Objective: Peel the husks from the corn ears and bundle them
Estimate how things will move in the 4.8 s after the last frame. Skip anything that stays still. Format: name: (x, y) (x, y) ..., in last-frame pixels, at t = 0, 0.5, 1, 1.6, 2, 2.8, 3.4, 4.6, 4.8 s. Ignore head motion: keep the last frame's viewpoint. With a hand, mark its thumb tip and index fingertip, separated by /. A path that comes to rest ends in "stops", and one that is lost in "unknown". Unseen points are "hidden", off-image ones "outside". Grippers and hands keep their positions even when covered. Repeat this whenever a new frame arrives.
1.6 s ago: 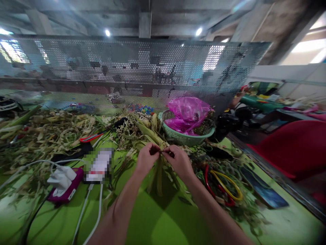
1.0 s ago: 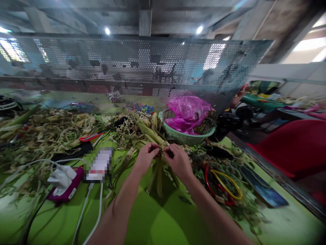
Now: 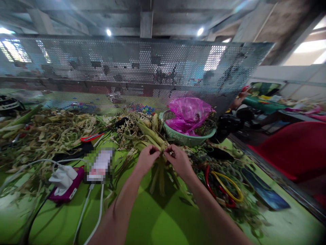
bundle of corn husk strips: (161, 162) (159, 162) (158, 162) (159, 160) (162, 162) (158, 158) (161, 162) (150, 155) (150, 157)
left hand: (159, 153)/(159, 153) (155, 150)/(155, 150) (154, 150)/(153, 149) (149, 153)/(153, 151) (158, 151)/(157, 153) (155, 146)/(156, 148) (167, 153)/(164, 152) (155, 146)/(154, 148) (157, 147)/(155, 148)
right hand: (165, 153)/(166, 153) (165, 152)/(166, 152) (166, 157)/(166, 157) (171, 148)/(174, 153) (176, 142)/(177, 149) (166, 149)/(165, 148) (167, 150)/(167, 150) (218, 199)/(210, 190) (217, 187)/(216, 180)

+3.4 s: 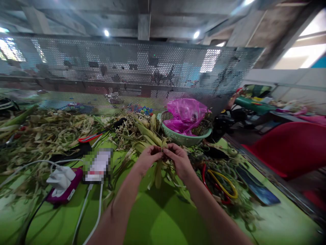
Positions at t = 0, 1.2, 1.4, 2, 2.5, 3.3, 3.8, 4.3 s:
bundle of corn husk strips: (159, 161) (148, 155) (149, 156) (147, 156) (149, 157) (150, 157) stops
scissors with red and yellow handles: (213, 180) (213, 180) (209, 179) (220, 175) (230, 194) (189, 184) (166, 178) (172, 174)
left hand: (166, 152)/(162, 151) (153, 146)/(152, 147) (156, 147)/(153, 147) (151, 145)/(149, 145) (150, 145)/(148, 145) (152, 146)/(149, 145) stops
right hand: (165, 149)/(166, 150) (213, 196)/(206, 187) (213, 185)/(212, 178) (225, 179)/(218, 170) (233, 196)/(216, 186) unknown

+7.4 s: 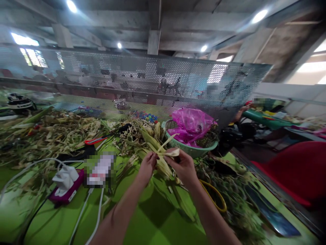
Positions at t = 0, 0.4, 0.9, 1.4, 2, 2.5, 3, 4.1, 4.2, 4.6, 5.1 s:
left hand: (158, 153)/(158, 160) (161, 155)/(160, 160) (162, 154)/(160, 160) (162, 153)/(161, 160) (159, 151)/(157, 158) (160, 154)/(161, 158) (167, 157)/(166, 160) (161, 153)/(164, 157) (161, 153)/(163, 157) (169, 162)/(172, 165) (168, 159)/(169, 163)
right hand: (165, 157)/(166, 155) (171, 151)/(173, 148) (165, 155)/(165, 154) (166, 155)/(167, 154) (162, 159)/(159, 155) (165, 156)/(165, 152) (169, 151)/(169, 153) (166, 153)/(166, 151) (167, 152)/(168, 150) (165, 155)/(167, 157) (164, 154)/(161, 157)

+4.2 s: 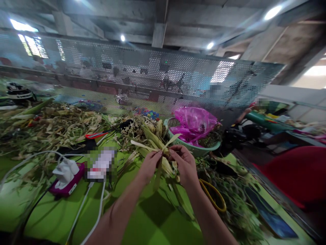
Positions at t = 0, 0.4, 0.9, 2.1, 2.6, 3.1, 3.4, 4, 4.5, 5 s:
bundle of corn husk strips: (162, 152) (165, 155) (163, 156) (156, 151) (160, 152) (165, 160) (163, 155) (154, 149) (154, 147) (159, 156)
left hand: (164, 151)/(166, 155) (172, 161)/(174, 163) (171, 158)/(172, 161) (157, 148)/(157, 149) (163, 151)/(165, 154) (175, 167)/(175, 170) (168, 155)/(168, 159) (157, 149)/(158, 152) (155, 148)/(155, 152) (160, 158)/(159, 161)
right hand: (170, 150)/(171, 149) (167, 153)/(169, 155) (167, 152)/(163, 155) (171, 150)/(171, 151) (171, 150)/(170, 148) (167, 152)/(171, 158) (170, 149)/(170, 151) (160, 156)/(162, 156) (160, 157)/(162, 157) (162, 162)/(161, 162)

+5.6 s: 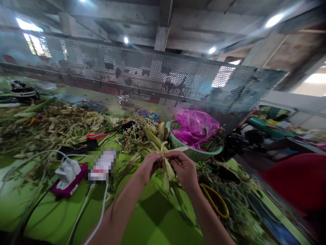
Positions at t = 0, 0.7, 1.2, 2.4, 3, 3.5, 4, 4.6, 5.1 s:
left hand: (164, 156)/(164, 157) (169, 158)/(168, 160) (163, 153)/(161, 156) (163, 155)/(162, 160) (168, 162)/(165, 163) (165, 156)/(164, 160) (165, 155)/(164, 162) (167, 160)/(167, 161) (170, 160)/(170, 161)
right hand: (171, 158)/(168, 158) (169, 155)/(170, 157) (166, 155)/(167, 158) (168, 159)/(164, 158) (169, 156)/(169, 155) (170, 154)/(170, 157) (178, 151)/(175, 150) (169, 156)/(169, 158) (170, 158)/(171, 161)

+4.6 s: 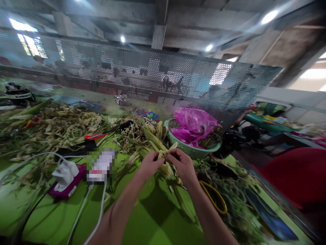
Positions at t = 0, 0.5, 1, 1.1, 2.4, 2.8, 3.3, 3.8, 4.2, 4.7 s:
bundle of corn husk strips: (164, 154) (163, 155) (164, 157) (164, 157) (162, 159) (162, 163) (169, 164) (171, 160) (162, 153) (161, 149)
left hand: (166, 158)/(166, 159) (168, 158)/(168, 159) (169, 161)/(169, 160) (169, 162)/(169, 161) (167, 168)/(167, 166) (166, 173)/(166, 172) (175, 174)/(174, 176) (176, 169)/(175, 169) (163, 152)/(166, 158) (161, 151)/(162, 151)
right hand: (167, 154)/(167, 156) (168, 156)/(169, 159) (169, 159)/(172, 161) (169, 160)/(172, 162) (166, 160)/(165, 153) (164, 164)/(161, 161) (173, 151)/(172, 148) (172, 151)/(174, 155) (169, 153)/(169, 154) (169, 154)/(170, 155)

